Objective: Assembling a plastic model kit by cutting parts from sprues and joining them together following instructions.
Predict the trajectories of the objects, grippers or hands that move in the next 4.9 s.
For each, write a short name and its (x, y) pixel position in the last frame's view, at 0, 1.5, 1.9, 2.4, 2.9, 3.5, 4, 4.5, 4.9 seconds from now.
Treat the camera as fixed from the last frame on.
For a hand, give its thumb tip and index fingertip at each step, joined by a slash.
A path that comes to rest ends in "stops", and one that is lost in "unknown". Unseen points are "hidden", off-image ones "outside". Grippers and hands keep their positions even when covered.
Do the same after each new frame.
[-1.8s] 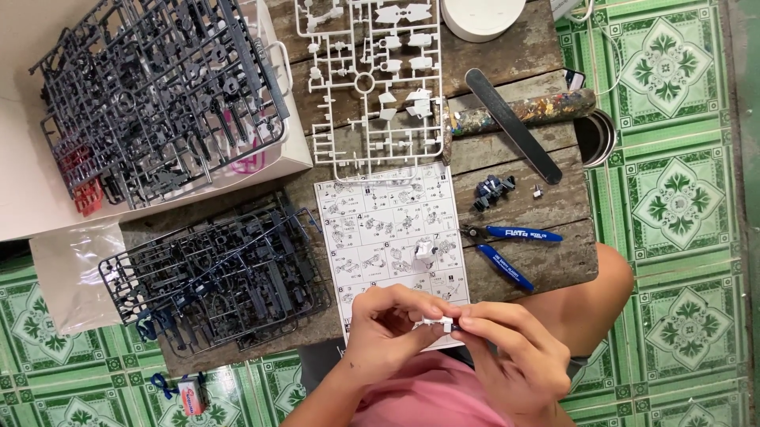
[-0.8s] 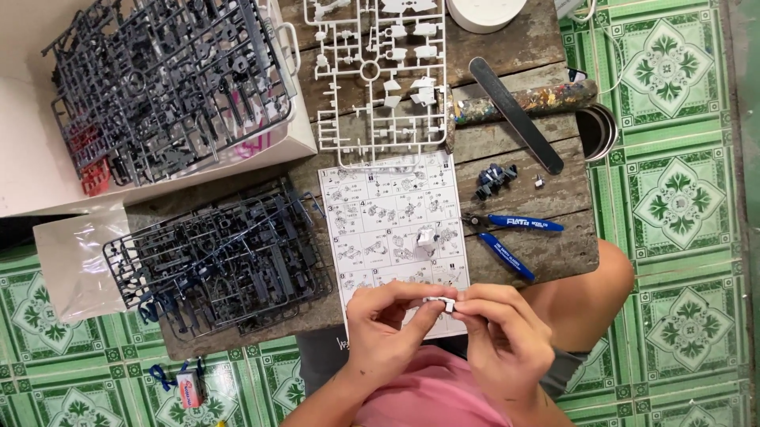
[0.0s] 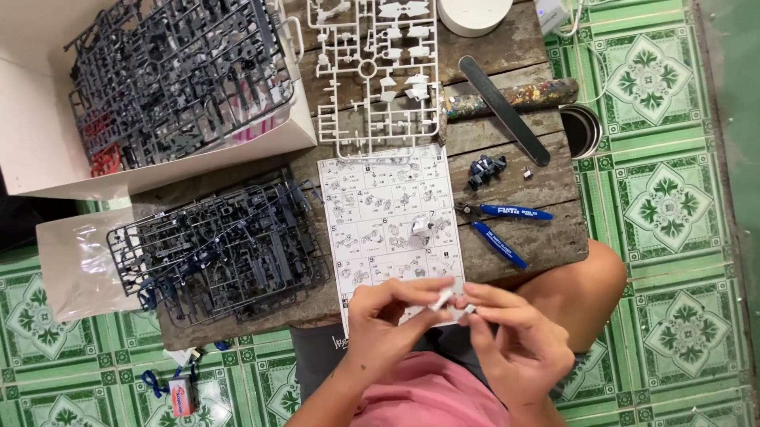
white plastic armor part: (443, 298) (436, 356) (433, 352) (431, 348) (428, 339) (428, 316) (424, 276) (417, 230) (417, 235)
small navy and white joint piece: (465, 311) (447, 358) (444, 355) (442, 350) (436, 342) (435, 318) (431, 288) (411, 236) (424, 236)
left hand: (450, 318)/(438, 303) (443, 357)/(426, 349) (440, 353)/(425, 344) (434, 348)/(423, 340) (434, 337)/(422, 331) (435, 312)/(423, 306) (426, 276)/(417, 265) (420, 242)/(423, 223) (419, 239)/(423, 226)
right hand: (472, 313)/(476, 311) (449, 367)/(457, 359) (445, 364)/(452, 358) (446, 358)/(450, 352) (434, 347)/(442, 344) (436, 327)/(439, 324) (437, 307)/(435, 285) (424, 244)/(425, 231) (431, 231)/(431, 220)

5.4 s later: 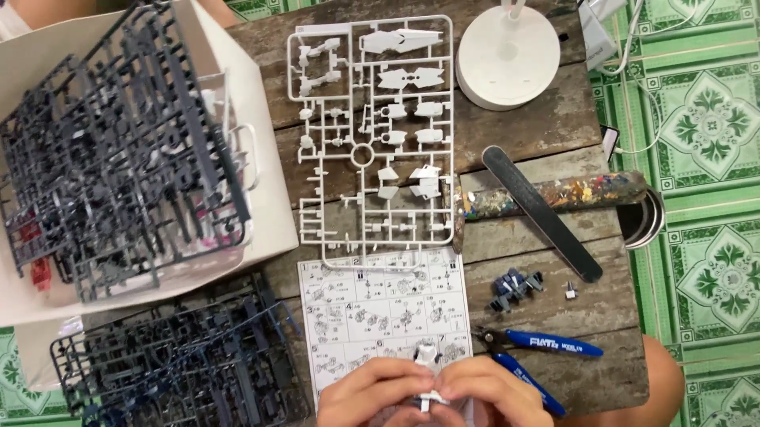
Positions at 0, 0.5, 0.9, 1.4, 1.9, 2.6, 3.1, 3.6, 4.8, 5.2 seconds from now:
white plastic armor part: (432, 397) (426, 390) (430, 387) (429, 384) (429, 379) (427, 376) (429, 381) (410, 394) outside outside
small navy and white joint piece: (425, 404) (430, 399) (434, 394) (438, 390) (421, 376) (424, 382) (436, 391) (480, 424) (549, 365) (549, 365)
small navy and white joint piece: (570, 292) (570, 292) (570, 292) (570, 292) (570, 292) (570, 292) (570, 292) (570, 292) (477, 425) outside
left hand: (427, 411)/(433, 385) (421, 395)/(430, 385) (411, 389)/(428, 373) (420, 386)/(423, 363) (418, 370)/(426, 356) (426, 383)/(424, 366) (429, 398)/(438, 377) (424, 399)/(412, 381) outside outside
right hand: (429, 396)/(438, 394) (435, 402)/(428, 387) (446, 403)/(433, 379) (451, 400)/(433, 380) (427, 397)/(435, 376) (436, 392)/(438, 377) (432, 405)/(429, 400) outside outside outside

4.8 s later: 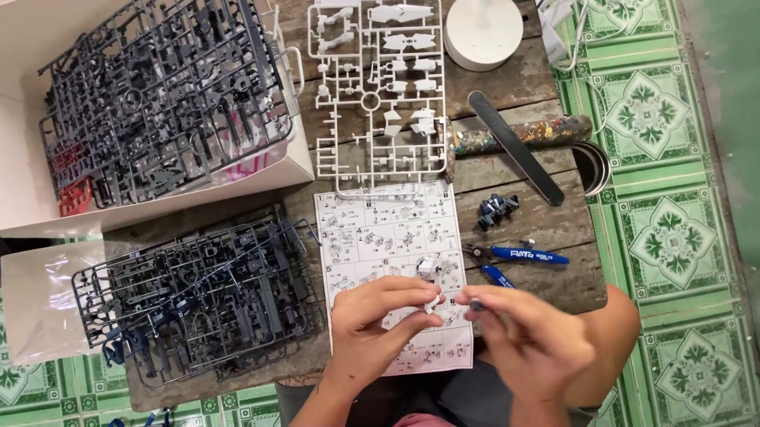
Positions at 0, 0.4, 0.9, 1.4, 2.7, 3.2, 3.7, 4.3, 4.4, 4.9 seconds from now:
white plastic armor part: (433, 305) (440, 307) (439, 313) (437, 317) (435, 310) (438, 312) (440, 314) (448, 325) (448, 327) (450, 344)
small navy and white joint piece: (474, 305) (449, 313) (446, 317) (444, 320) (443, 323) (445, 320) (446, 323) (453, 330) (453, 332) (456, 347)
left hand: (443, 321)/(432, 296) (447, 334)/(436, 308) (446, 331)/(435, 309) (442, 334)/(433, 314) (437, 330)/(428, 321) (441, 327)/(432, 309) (442, 329)/(438, 304) (449, 336)/(446, 313) (451, 339)/(448, 316) (450, 352)/(448, 338)
right hand: (478, 308)/(479, 298) (458, 310)/(454, 309) (456, 319)/(451, 314) (455, 320)/(451, 313) (453, 339)/(451, 324) (455, 333)/(453, 313) (440, 331)/(455, 324) (447, 340)/(460, 329) (445, 344)/(458, 331) (448, 358)/(467, 347)

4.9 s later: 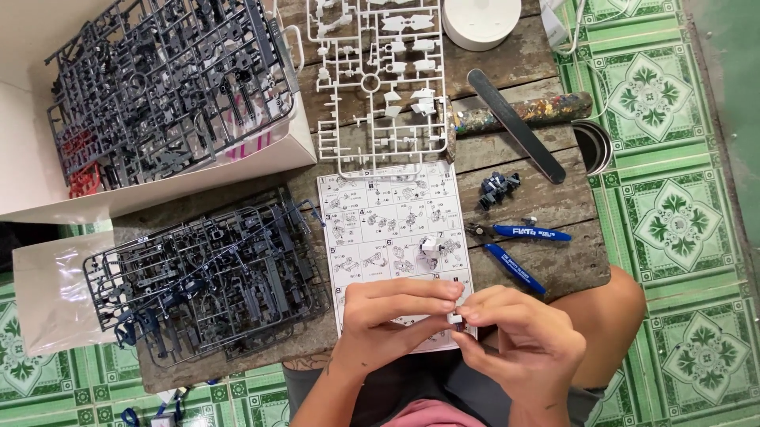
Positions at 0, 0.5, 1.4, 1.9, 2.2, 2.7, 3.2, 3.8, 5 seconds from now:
white plastic armor part: (452, 316) (455, 319) (452, 321) (460, 317) (466, 311) (460, 294) (458, 274) (398, 247) (401, 237)
small navy and white joint piece: (458, 320) (464, 330) (460, 331) (472, 329) (475, 317) (475, 291) (470, 264) (455, 212) (440, 195)
left hand: (452, 324)/(450, 309) (452, 326)/(452, 301) (455, 335)/(454, 307) (462, 329)/(462, 304) (467, 322)/(464, 298) (463, 303)/(463, 279) (463, 277)/(465, 257) (401, 246)/(405, 239) (394, 238)/(406, 229)
right hand: (451, 332)/(469, 320) (456, 337)/(475, 327) (452, 344)/(469, 320) (463, 338)/(471, 318) (473, 331)/(472, 327) (469, 309)/(475, 303) (471, 282)/(468, 285) (461, 229)/(460, 213) (471, 170)/(467, 154)

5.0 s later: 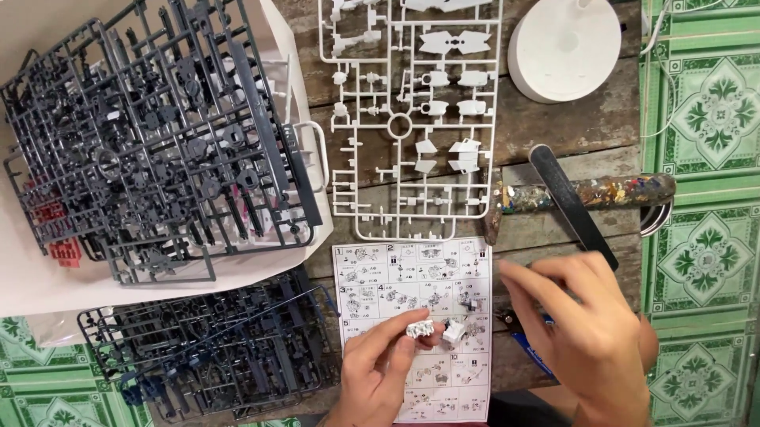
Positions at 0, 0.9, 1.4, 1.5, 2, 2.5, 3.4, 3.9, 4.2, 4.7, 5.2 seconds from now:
small navy and white joint piece: hidden (568, 313) (556, 310) (555, 311) (568, 310) (517, 337) (469, 342) (469, 334) (466, 318) (464, 308) (452, 324)
left hand: (412, 335)/(424, 311) (413, 334)/(418, 311) (410, 335)/(414, 315) (410, 334)/(425, 324) (419, 347)/(413, 312) (427, 349)/(415, 314) (433, 349)/(426, 318) (430, 333)/(424, 308) (427, 329)/(422, 304) (423, 316)/(420, 288) (443, 344)/(438, 325)
right hand: (510, 278)/(509, 262) (565, 323)/(563, 315) (567, 323)/(561, 304) (567, 326)/(562, 305) (582, 330)/(561, 314) (520, 342)/(527, 339) (476, 355)/(499, 360) (478, 349)/(488, 345) (477, 332)/(482, 327) (475, 324)/(481, 319) (467, 340)/(474, 332)

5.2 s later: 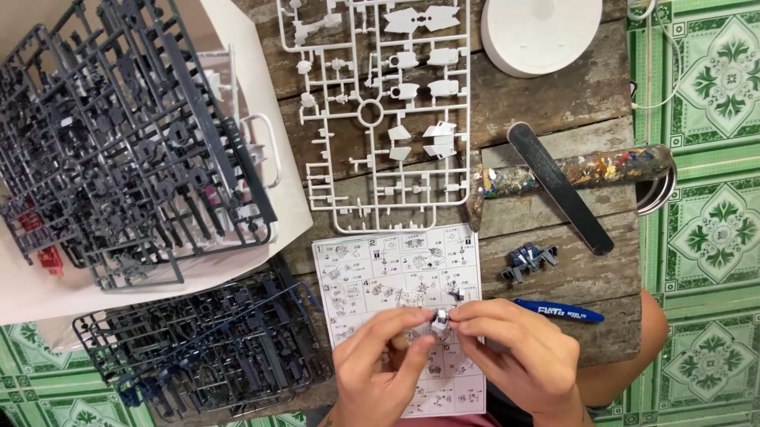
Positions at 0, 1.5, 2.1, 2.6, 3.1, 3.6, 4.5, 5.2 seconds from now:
small navy and white joint piece: (441, 317) outside outside outside outside outside outside outside
left hand: (430, 338)/(425, 318) outside outside outside outside outside outside outside
right hand: (454, 333)/(461, 324) outside outside outside outside outside outside outside

